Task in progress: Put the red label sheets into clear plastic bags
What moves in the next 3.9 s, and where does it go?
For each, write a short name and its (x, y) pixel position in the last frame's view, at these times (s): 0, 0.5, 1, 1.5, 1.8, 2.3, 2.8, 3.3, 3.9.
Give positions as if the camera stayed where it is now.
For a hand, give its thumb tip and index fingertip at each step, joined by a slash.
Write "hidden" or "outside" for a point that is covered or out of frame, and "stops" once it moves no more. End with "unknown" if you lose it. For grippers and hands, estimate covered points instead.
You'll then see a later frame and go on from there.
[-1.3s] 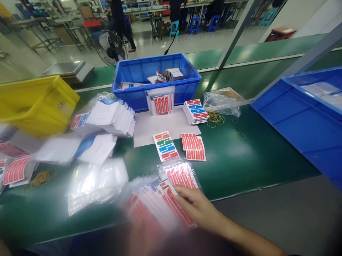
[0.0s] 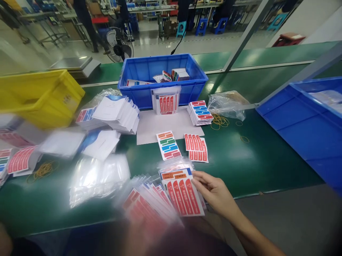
red label sheet in clear bag: hidden (185, 201) (183, 202) (180, 204) (182, 188) (177, 183) (179, 186) (177, 182) (178, 181)
right hand: (192, 180)/(185, 171) (188, 182)/(184, 183) (183, 185)/(177, 183) (179, 187)/(173, 180) (178, 188)/(174, 169) (179, 181)/(177, 163) (182, 175)/(181, 158) (183, 172)/(182, 156) (177, 182)/(175, 163)

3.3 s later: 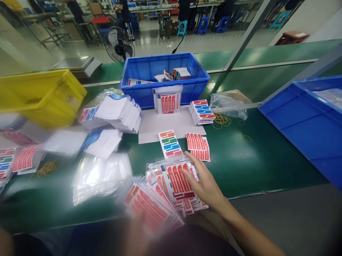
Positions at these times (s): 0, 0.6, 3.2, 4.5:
left hand: (142, 210)/(140, 196) (142, 212)/(141, 194) (149, 212)/(145, 196) (146, 211)/(143, 198)
right hand: (186, 170)/(184, 155) (180, 181)/(177, 162) (179, 180)/(179, 160) (173, 189)/(166, 175)

